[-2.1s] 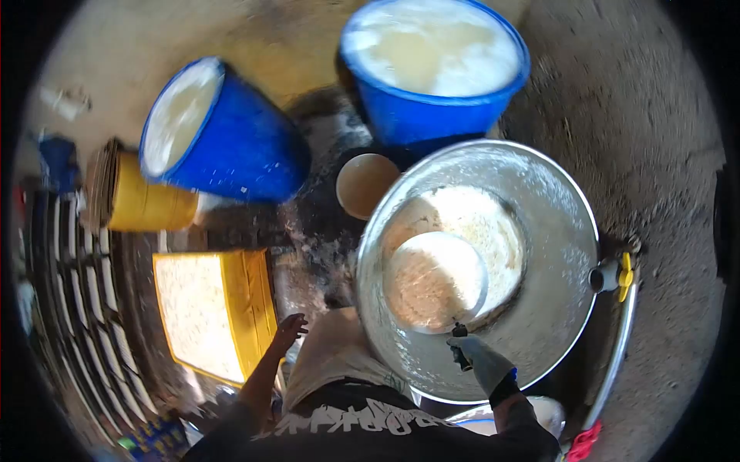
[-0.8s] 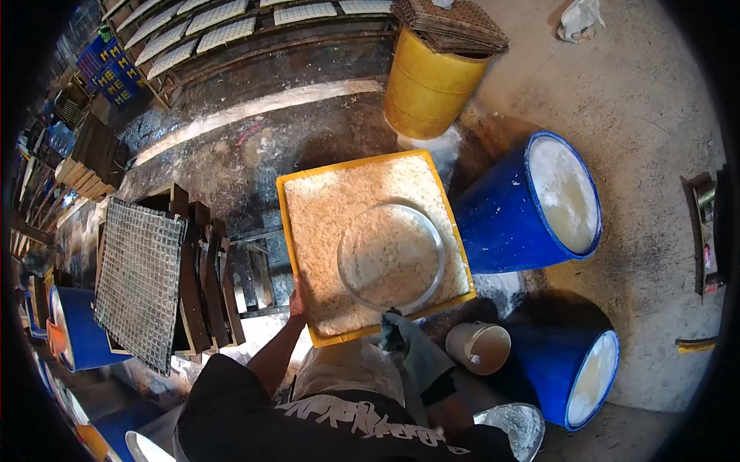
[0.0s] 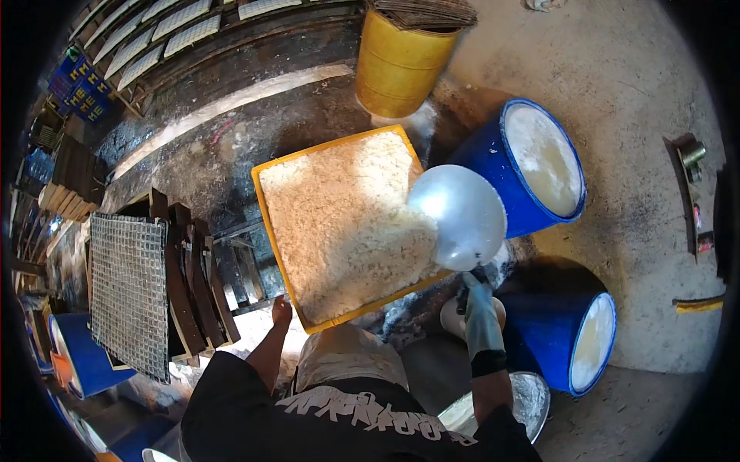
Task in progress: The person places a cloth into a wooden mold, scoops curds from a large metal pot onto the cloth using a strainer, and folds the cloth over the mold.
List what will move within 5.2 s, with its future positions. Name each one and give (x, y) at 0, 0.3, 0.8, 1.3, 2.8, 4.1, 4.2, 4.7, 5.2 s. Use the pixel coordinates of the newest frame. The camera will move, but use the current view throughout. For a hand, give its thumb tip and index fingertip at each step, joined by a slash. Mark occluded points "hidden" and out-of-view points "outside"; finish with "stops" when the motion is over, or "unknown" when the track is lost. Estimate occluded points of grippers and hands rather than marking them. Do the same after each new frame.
round metal strainer: (458, 217) (534, 271) (491, 364) (476, 356) (487, 361) stops
yellow cloth: (349, 229) (355, 228) (348, 269) (352, 290) (365, 277) (360, 205) (360, 200) (362, 194) (352, 202)
left hand: (291, 299)/(285, 293) (311, 328)/(306, 322) (299, 346)/(301, 342) (285, 385)/(292, 372) (201, 327)/(200, 314) (232, 149)/(234, 149) (231, 150)/(228, 152) (213, 127)/(218, 129) (260, 246)/(253, 241)
right hand: (469, 274)/(468, 280) (521, 335)/(528, 331) (514, 406)/(521, 401) (506, 364)/(515, 360) (578, 190)/(567, 195) (389, 116)/(389, 119) (395, 97)/(391, 102) (393, 92)/(396, 91) (491, 220)/(496, 222)

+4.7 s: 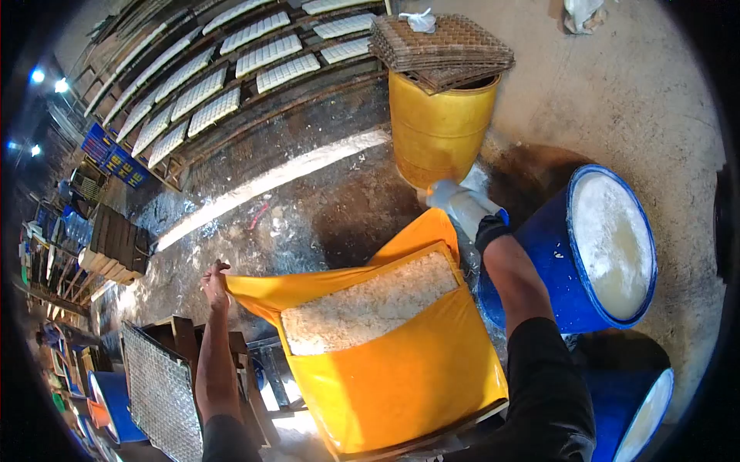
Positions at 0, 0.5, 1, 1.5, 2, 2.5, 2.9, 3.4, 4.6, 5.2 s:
yellow cloth: (391, 360) (341, 460) outside (399, 437) (399, 417) (334, 458) (334, 458) (334, 458) (334, 458) (269, 431)
square metal grid mat: (160, 393) (160, 393) (160, 393) (160, 393) (160, 393) (167, 400) (187, 418) (239, 411) (389, 369) (389, 369)
left hand: (219, 265)/(225, 266) (281, 406)/(274, 401) (254, 433)/(248, 433) (285, 434)/(280, 432) (320, 438)/(309, 433) outside outside outside (318, 437)/(324, 439) (305, 421)/(310, 415)
right hand: (429, 202)/(434, 196) (550, 351)/(555, 351) (298, 435)/(297, 432) (543, 317)/(539, 321) (535, 341)/(532, 346) (431, 367)/(432, 364) (241, 449)/(249, 449) (302, 450)/(305, 440) (490, 361)/(498, 350) (263, 355)/(252, 330)

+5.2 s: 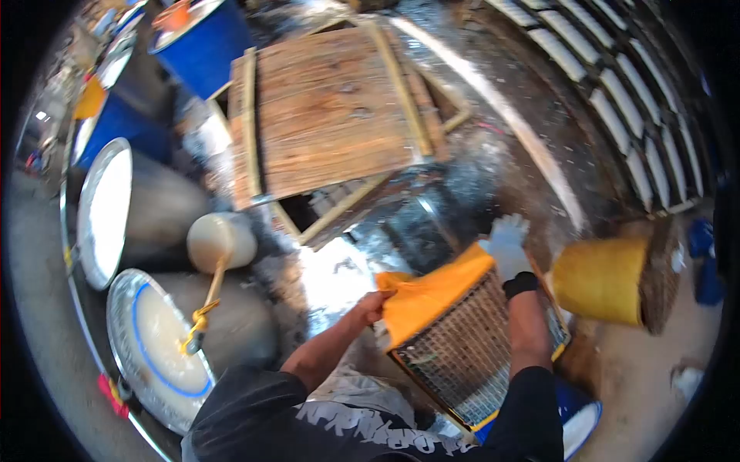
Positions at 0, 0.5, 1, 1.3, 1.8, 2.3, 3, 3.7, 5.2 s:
yellow cloth: (434, 295) (451, 282) (523, 364) (518, 387) (525, 402) (535, 390) (531, 383) (531, 383) hidden
wooden board with battens: (330, 112) (330, 112) (330, 112) (330, 112) (330, 112) (330, 112) (372, 149) (429, 283) (520, 356)
left hand: (395, 290)/(401, 291) (401, 316)/(402, 305) (490, 414)/(493, 402) (560, 381)/(561, 373) (539, 370)/(543, 362) (558, 314)/(561, 310) (286, 241)/(290, 251) (318, 297)/(319, 309) (486, 360)/(483, 349)
right hand: (484, 241)/(500, 219) (504, 230)/(502, 213) (540, 410)/(540, 410) (489, 419)/(485, 416) (502, 423)/(500, 417) (501, 418)/(504, 414) (481, 363)/(485, 356) (499, 353)/(498, 348) (540, 427)/(542, 424)

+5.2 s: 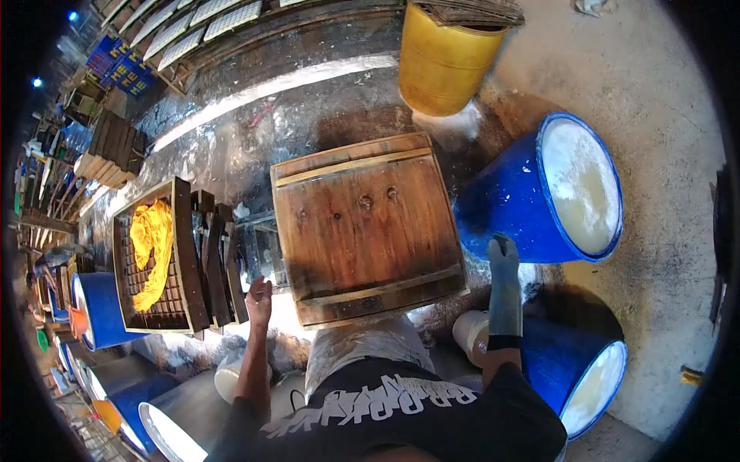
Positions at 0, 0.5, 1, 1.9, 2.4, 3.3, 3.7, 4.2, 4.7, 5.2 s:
slatted wooden mold: (157, 256) (157, 256) (209, 259) (202, 260) (182, 268) (166, 280) (159, 280) (147, 283) stops
yellow cloth: (151, 245) (151, 245) (151, 245) (151, 245) (151, 245) (151, 245) (151, 245) (189, 238) (189, 236) (100, 306)
left hand: (269, 283)/(263, 277) (162, 296)/(160, 291) (130, 283)/(130, 283) (128, 300)/(125, 304) (115, 288)/(114, 290) (99, 284)/(108, 286) (99, 285)/(110, 291) (129, 322)/(123, 310) (109, 315)/(115, 314) (86, 319)/(86, 312)
right hand: (494, 241)/(495, 233) (261, 258)/(260, 248) (181, 267)/(205, 264) (167, 287)/(184, 266) (153, 308)/(163, 292) (159, 314)/(175, 308) (168, 314)/(182, 309) (110, 256)/(109, 221) (126, 249)/(136, 226) unknown

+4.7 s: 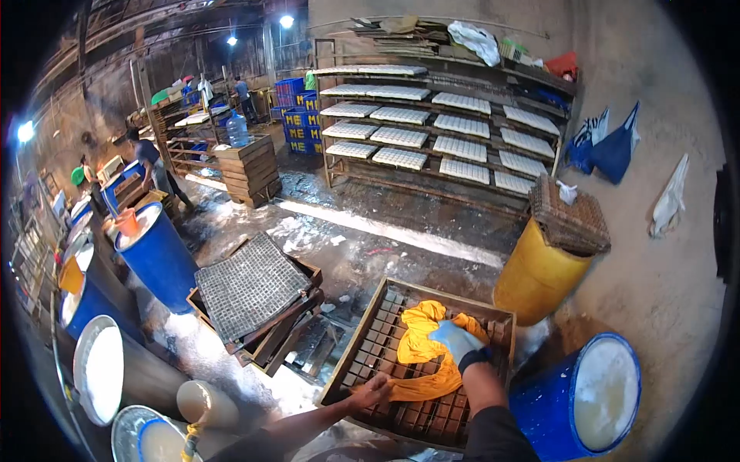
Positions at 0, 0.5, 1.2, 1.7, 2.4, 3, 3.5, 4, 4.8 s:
yellow cloth: (430, 350) (476, 385) outside outside outside outside hidden outside (430, 361)
left hand: (393, 385)/(391, 385) (343, 372)/(346, 365) (460, 442)/(483, 428) outside (458, 384)/(499, 396) outside outside/(391, 452) (279, 383)/(275, 370) (248, 51)/(270, 52)
right hand: (428, 339)/(438, 327) (589, 367)/(579, 356) outside outside outside outside unknown

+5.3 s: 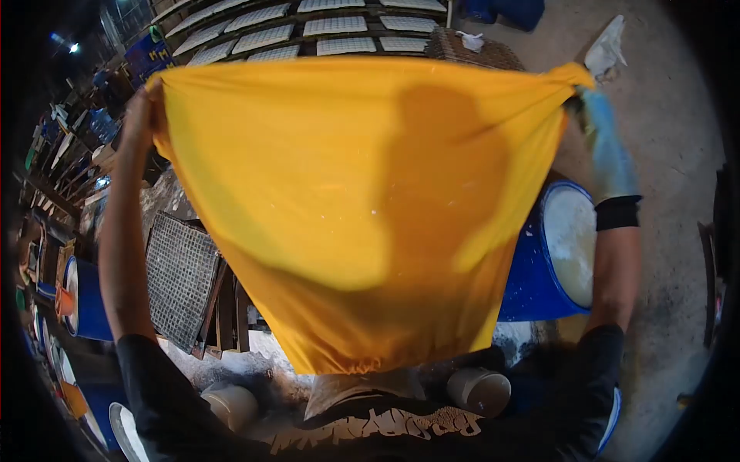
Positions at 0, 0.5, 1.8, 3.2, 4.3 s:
round metal strainer: (460, 435) (460, 435) (460, 435) (460, 435) (515, 398)
yellow cloth: (364, 208) (394, 268) (390, 285) (389, 262) (425, 269)
left hand: (156, 81)/(163, 87) (288, 286)/(285, 276) (281, 371)/(281, 370) (382, 287)/(380, 272) (524, 382)/(524, 377)
right hand: (575, 84)/(570, 78) (494, 256)/(494, 244) (518, 318)/(519, 312) (503, 281)/(506, 268) (507, 434)/(508, 438)

